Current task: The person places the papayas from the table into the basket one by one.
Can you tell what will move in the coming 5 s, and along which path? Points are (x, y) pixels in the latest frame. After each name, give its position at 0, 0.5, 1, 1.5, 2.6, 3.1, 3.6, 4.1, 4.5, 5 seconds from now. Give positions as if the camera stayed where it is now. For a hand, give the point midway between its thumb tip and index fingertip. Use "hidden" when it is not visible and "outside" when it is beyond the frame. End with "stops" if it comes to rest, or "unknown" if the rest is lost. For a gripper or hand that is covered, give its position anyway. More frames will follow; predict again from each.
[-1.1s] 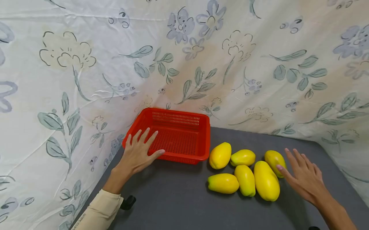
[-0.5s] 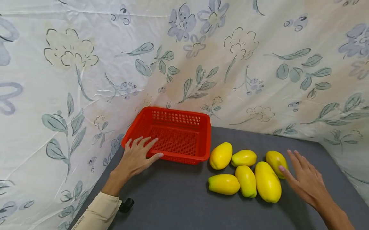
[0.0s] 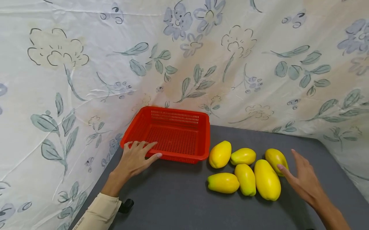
small yellow papaya: (276, 162) (276, 162) (276, 162) (276, 160) (278, 156) (270, 152) (260, 147) (250, 148) (241, 148) (231, 147)
right hand: (289, 157) (289, 159) (284, 159) (283, 157) (287, 152) (278, 149) (268, 145) (258, 145) (248, 145) (238, 144)

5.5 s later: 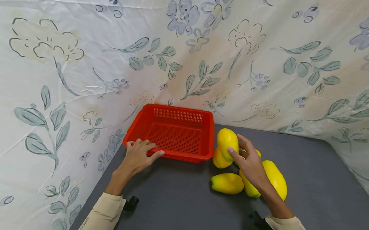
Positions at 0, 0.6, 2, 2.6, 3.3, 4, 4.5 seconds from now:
small yellow papaya: (228, 144) (218, 139) (154, 137) stops
right hand: (235, 141) (226, 137) (241, 145) (252, 151) (271, 149) (277, 159) (275, 163)

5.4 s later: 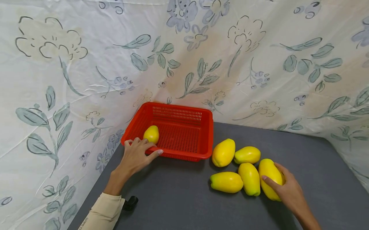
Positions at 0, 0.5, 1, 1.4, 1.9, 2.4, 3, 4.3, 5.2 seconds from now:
large yellow papaya: (272, 180) (273, 179) (274, 172) (268, 166) (258, 162) (244, 157) (229, 153) (168, 134) (168, 134)
right hand: (273, 168) (276, 166) (276, 160) (270, 155) (258, 150) (246, 146) (230, 143) (219, 136) (224, 143)

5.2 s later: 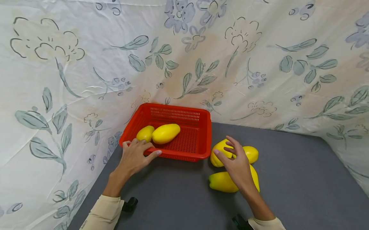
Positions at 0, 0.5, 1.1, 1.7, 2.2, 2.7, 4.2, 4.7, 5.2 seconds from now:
right hand: (222, 143) (229, 146) (239, 149) (250, 153) (255, 157) (253, 162) (249, 166) (251, 165) (253, 161)

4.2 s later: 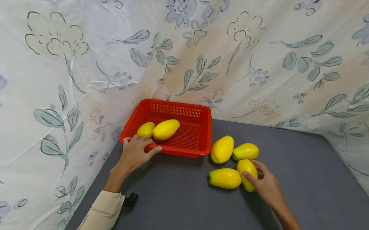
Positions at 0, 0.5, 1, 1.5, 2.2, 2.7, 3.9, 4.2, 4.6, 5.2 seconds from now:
green-tipped yellow papaya: (247, 175) (248, 174) (249, 170) (246, 164) (234, 157) (224, 153) (175, 141) stops
right hand: (249, 164) (251, 163) (253, 160) (251, 154) (238, 148) (229, 144) (217, 136) (216, 138) (218, 141) (222, 144)

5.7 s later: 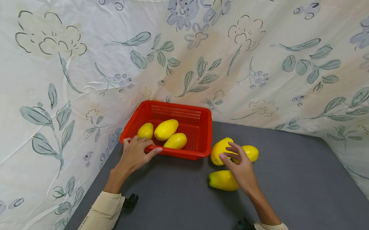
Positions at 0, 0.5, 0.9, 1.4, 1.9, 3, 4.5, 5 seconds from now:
green-tipped yellow papaya: (225, 180) (225, 180) (225, 180) (225, 180) (226, 180) (225, 180) (229, 166) (228, 156)
right hand: (226, 149) (227, 153) (227, 159) (226, 166) (226, 173) (226, 177) (233, 162) (232, 154)

